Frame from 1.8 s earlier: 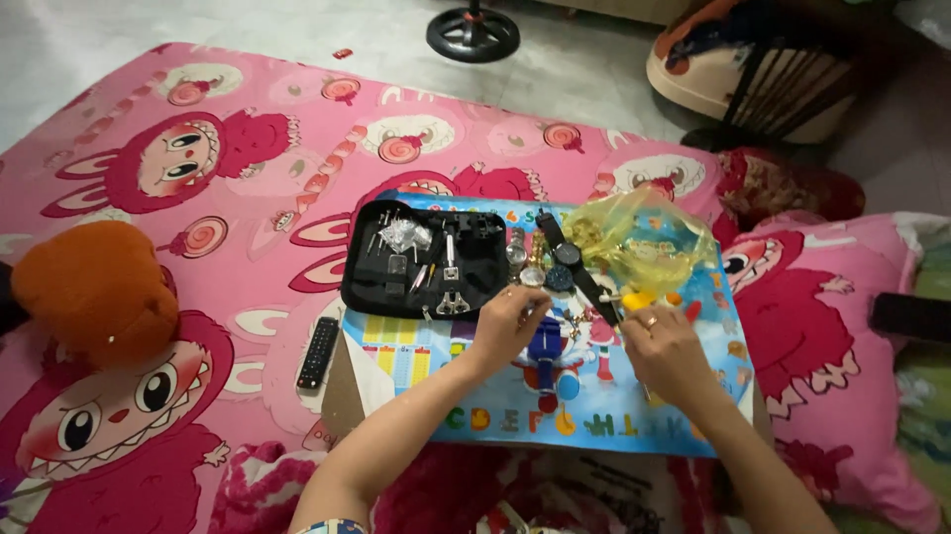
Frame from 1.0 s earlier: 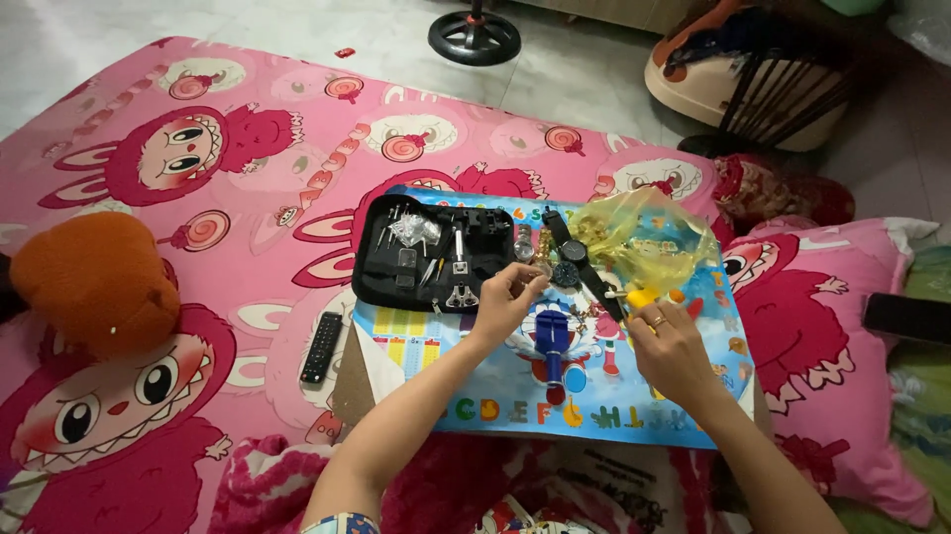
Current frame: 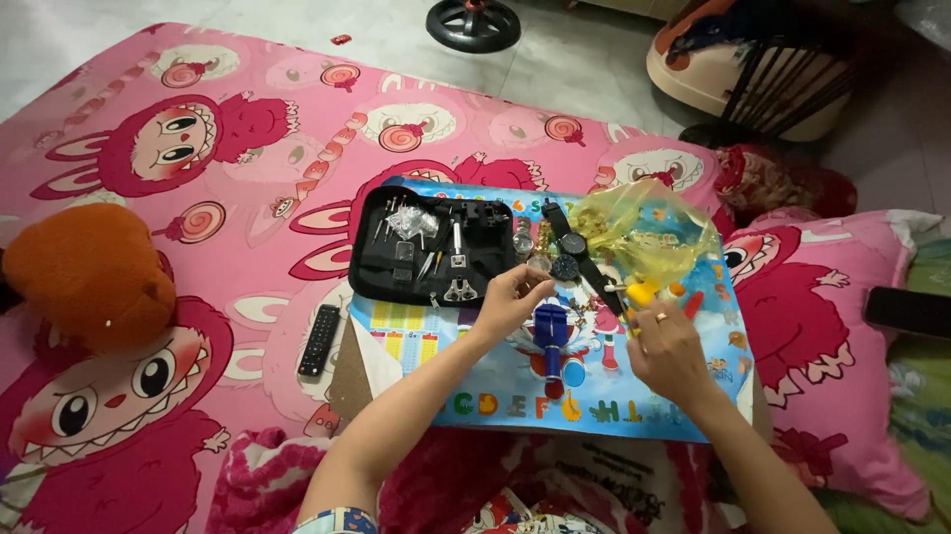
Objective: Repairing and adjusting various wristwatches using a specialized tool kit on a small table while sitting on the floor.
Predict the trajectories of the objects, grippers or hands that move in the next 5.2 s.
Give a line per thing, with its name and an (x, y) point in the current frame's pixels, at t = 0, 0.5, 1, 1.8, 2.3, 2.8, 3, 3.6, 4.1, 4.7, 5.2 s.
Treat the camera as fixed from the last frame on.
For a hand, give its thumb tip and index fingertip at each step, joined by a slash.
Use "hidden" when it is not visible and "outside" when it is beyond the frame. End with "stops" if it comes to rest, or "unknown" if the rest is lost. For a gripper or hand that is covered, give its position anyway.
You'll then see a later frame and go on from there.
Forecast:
small metal watch band link piece: (545, 277) (543, 280) (545, 283) (559, 300) (565, 300) (555, 298) (550, 297) (549, 295) (552, 289) (550, 290) (533, 290)
left hand: (554, 284)/(550, 280) (547, 286)/(543, 281) (551, 289)/(548, 285) (558, 301)/(557, 298) (557, 301)/(559, 298) (549, 296)/(550, 298) (550, 302)/(550, 303) (551, 305)/(552, 301) (554, 292)/(550, 288) (552, 295)/(554, 298) (536, 292)/(537, 292)
right hand: (635, 324)/(635, 326) (631, 308)/(637, 306) (593, 320)/(589, 315) (583, 336)/(578, 327) (573, 314)/(573, 314) (570, 301)/(552, 302) (566, 304)/(549, 298) (560, 305)/(549, 294) (577, 329)/(576, 323) (579, 378)/(567, 353) (598, 336)/(606, 332)

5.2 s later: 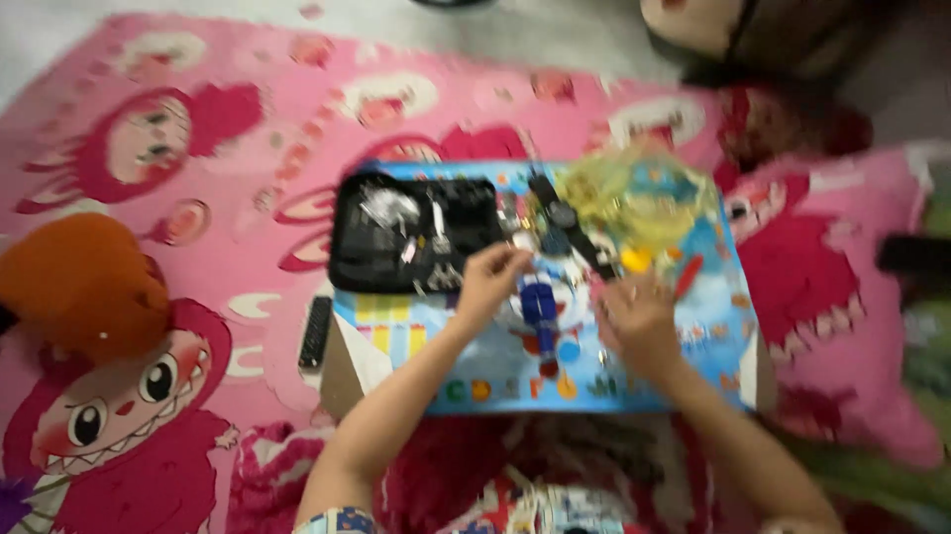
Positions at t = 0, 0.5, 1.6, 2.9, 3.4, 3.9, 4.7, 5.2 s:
small metal watch band link piece: (526, 254) (529, 263) (536, 258) (541, 267) (544, 267) (541, 265) (545, 269) (541, 272)
left hand: (530, 256)/(531, 256) (526, 267)/(530, 259) (532, 262)/(536, 258) (535, 274)/(539, 268) (535, 272)/(540, 265) (536, 273)/(540, 265) (538, 278)/(542, 272) (537, 279)/(541, 277)
right hand: (596, 299)/(606, 296) (596, 337)/(597, 335) (576, 273)/(580, 266) (546, 281)/(544, 269) stops

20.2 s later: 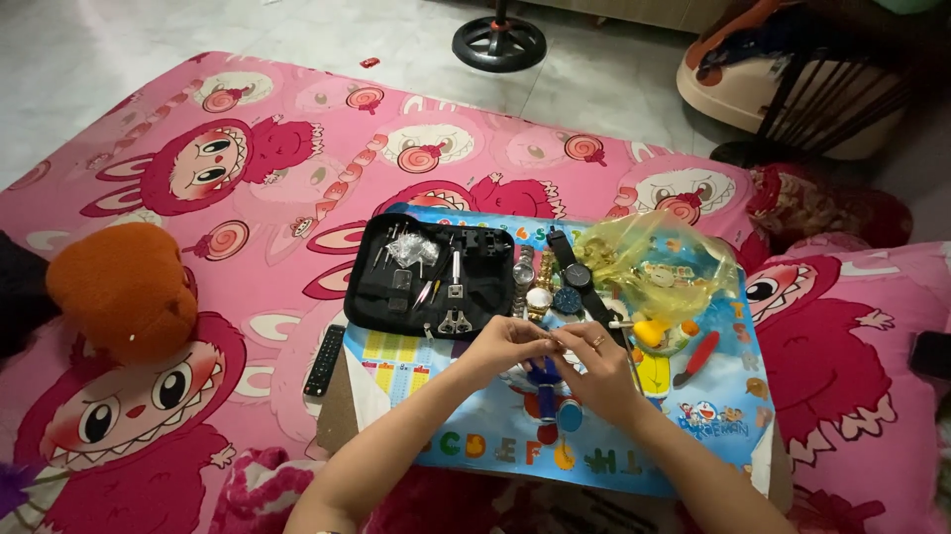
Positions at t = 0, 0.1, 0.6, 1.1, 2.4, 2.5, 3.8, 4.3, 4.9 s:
small metal watch band link piece: (553, 338) (553, 338) (553, 344) (547, 330) (568, 344) (567, 347) (574, 338) stops
left hand: (549, 347)/(552, 342) (550, 347)/(552, 342) (555, 358)/(557, 351) (543, 340)/(546, 335) (559, 351)/(565, 344) (557, 352)/(564, 346) (565, 338)/(575, 335) stops
right hand: (552, 344)/(550, 334) (553, 345)/(549, 335) (546, 348)/(549, 338) (543, 343)/(558, 328) (598, 328)/(595, 327) (584, 319)/(576, 317) (575, 344)/(575, 336) (578, 338)/(576, 332) (589, 340)/(572, 336)

